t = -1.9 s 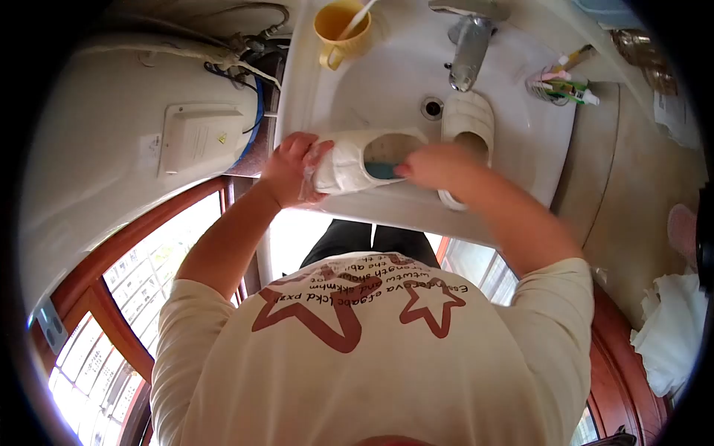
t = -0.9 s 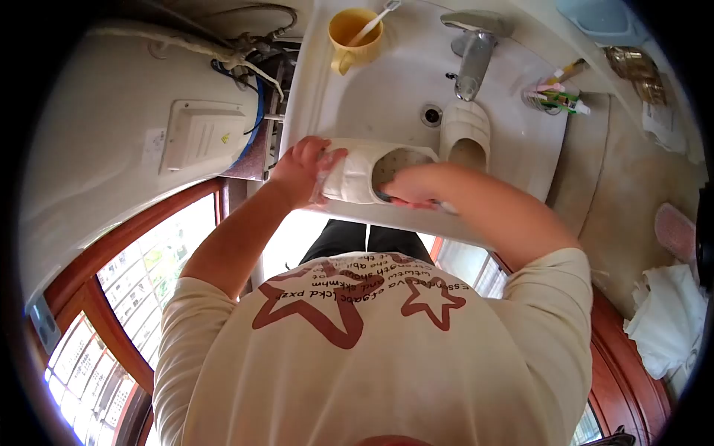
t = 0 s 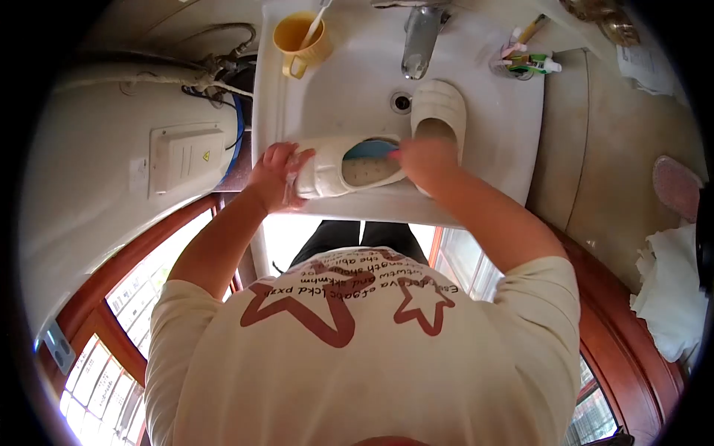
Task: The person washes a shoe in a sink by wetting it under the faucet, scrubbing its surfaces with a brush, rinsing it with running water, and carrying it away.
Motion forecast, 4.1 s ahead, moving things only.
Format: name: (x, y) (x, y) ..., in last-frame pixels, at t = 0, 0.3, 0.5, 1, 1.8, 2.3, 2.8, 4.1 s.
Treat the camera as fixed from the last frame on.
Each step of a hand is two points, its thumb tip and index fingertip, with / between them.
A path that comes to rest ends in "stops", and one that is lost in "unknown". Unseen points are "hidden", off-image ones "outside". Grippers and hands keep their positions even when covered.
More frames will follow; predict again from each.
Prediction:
white quilted slipper: (347, 164) (344, 160) (349, 159) (347, 160) (352, 159) (356, 161) (369, 128) (367, 136)
blue scrubbing brush: (386, 152) (385, 142) (385, 136) (373, 162) (364, 173) (421, 155) (358, 46) (449, 123)
left hand: (297, 200)/(310, 152) (302, 197)/(310, 148) (304, 194)/(309, 149) (303, 197)/(308, 150) (305, 198)/(309, 151) (306, 197)/(309, 149) (338, 149)/(339, 106) (431, 80)/(435, 82)
right hand: (402, 157)/(407, 161) (358, 149)/(363, 152) (402, 140)/(409, 139) (390, 164)/(391, 164) (372, 182)/(383, 177) (440, 158)/(458, 157) (393, 57)/(383, 23) (449, 151)/(450, 144)

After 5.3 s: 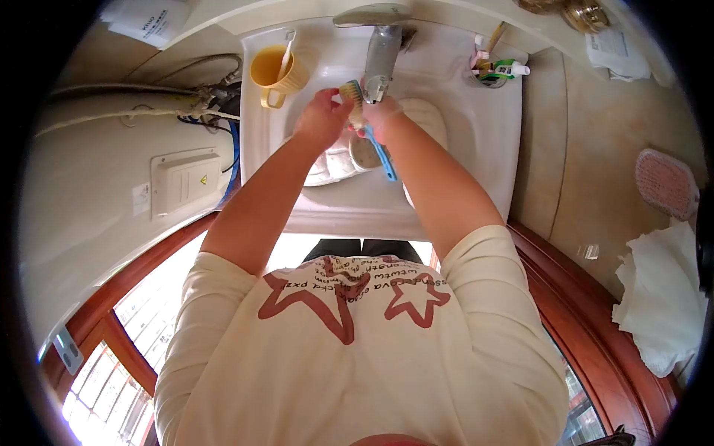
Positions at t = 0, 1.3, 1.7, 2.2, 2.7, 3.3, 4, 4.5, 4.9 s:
white quilted slipper: (340, 161) (335, 141) (338, 136) (354, 135) (373, 140) (384, 130) (390, 122) (369, 146) (366, 164)
blue scrubbing brush: (369, 133) (480, 123) (480, 113) stops
left hand: (353, 101)/(336, 95) (334, 160)/(335, 144) (333, 157)/(333, 144) (345, 153)/(342, 136) (366, 135)/(361, 120) (380, 102)/(380, 98) (394, 108)/(383, 102) (376, 109)/(371, 119) (362, 128)/(348, 136)
right hand: (353, 93)/(349, 103) (492, 106)/(514, 96) (432, 133)/(438, 123) (399, 114)/(406, 113) (419, 120)/(437, 101) (407, 121)/(430, 101) (395, 135)/(424, 100) (376, 142)/(390, 127) (392, 144)/(371, 146)

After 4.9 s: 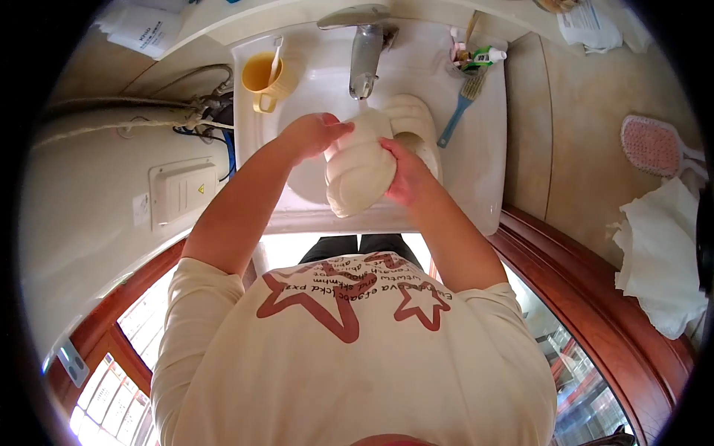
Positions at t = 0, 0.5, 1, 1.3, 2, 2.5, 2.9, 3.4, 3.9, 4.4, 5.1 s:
white quilted slipper: (358, 159) (367, 154) (385, 131) (393, 122) (338, 129) (306, 136) (338, 136) (391, 119) (422, 129) (426, 134) (464, 123)
left hand: (351, 124)/(339, 133) (333, 116)/(343, 126) (359, 100)/(363, 112) (371, 89)/(378, 97) (332, 116)/(331, 119) (297, 122)/(299, 126) (320, 117)/(322, 126) (326, 100)/(315, 101) (372, 90)/(365, 88) (375, 97)/(374, 100) (354, 101)/(366, 103)
right hand: (382, 138)/(362, 142) (412, 132)/(402, 130) (434, 128)/(437, 120) (435, 118)/(445, 107) (384, 98)/(384, 91) (334, 92)/(340, 95) (371, 112)/(378, 111) (436, 121)/(440, 115) (473, 141)/(469, 139) (480, 144)/(471, 139) (494, 162)/(534, 137)

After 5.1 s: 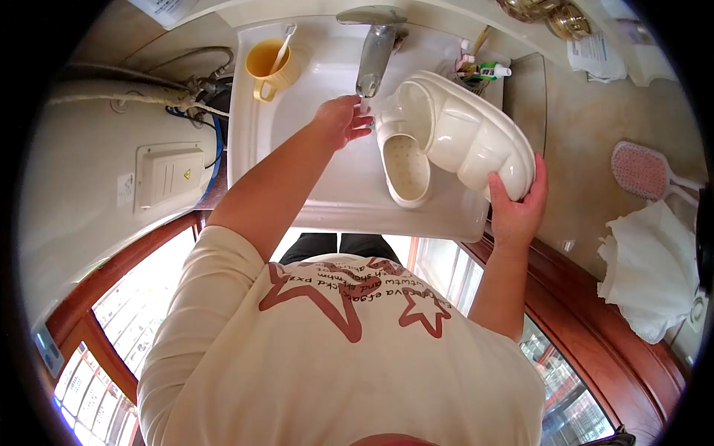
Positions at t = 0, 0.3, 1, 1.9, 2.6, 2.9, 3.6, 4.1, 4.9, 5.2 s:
white quilted slipper: (465, 133) (448, 141) (408, 141) (364, 126) (362, 129) (381, 148) (445, 145) (410, 153) (368, 153) (195, 301)
left hand: (356, 99)/(366, 102) (356, 98)/(368, 100) (345, 117)/(341, 121) (302, 110)/(307, 113) (298, 134)/(303, 133) (312, 150)/(326, 140) (355, 130)/(360, 133) (341, 142)/(352, 144) (215, 324)/(223, 310) (233, 397)/(221, 386)
right hand: (491, 173)/(530, 153) (466, 195)/(504, 176) (446, 149)/(459, 137) (420, 102)/(431, 91) (404, 83)/(421, 60) (444, 136)/(443, 139) (468, 189)/(501, 164) (435, 233)/(443, 215) (331, 276)/(361, 247) (211, 360)/(202, 328)

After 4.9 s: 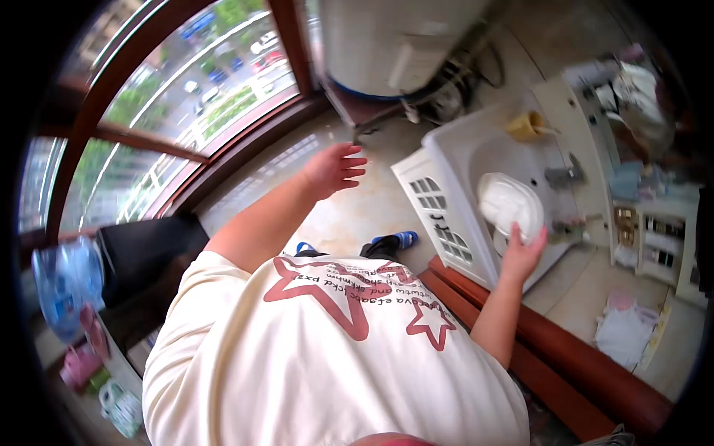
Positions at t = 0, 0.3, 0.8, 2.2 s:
white quilted slipper: (512, 206) (389, 116) (168, 217) outside
left hand: (349, 145)/(361, 151) (232, 209)/(227, 184) (137, 297)/(115, 293) (167, 420)/(174, 428)
right hand: (516, 223)/(543, 226) (430, 149)/(448, 134) (159, 189)/(162, 199) (229, 268)/(239, 262)

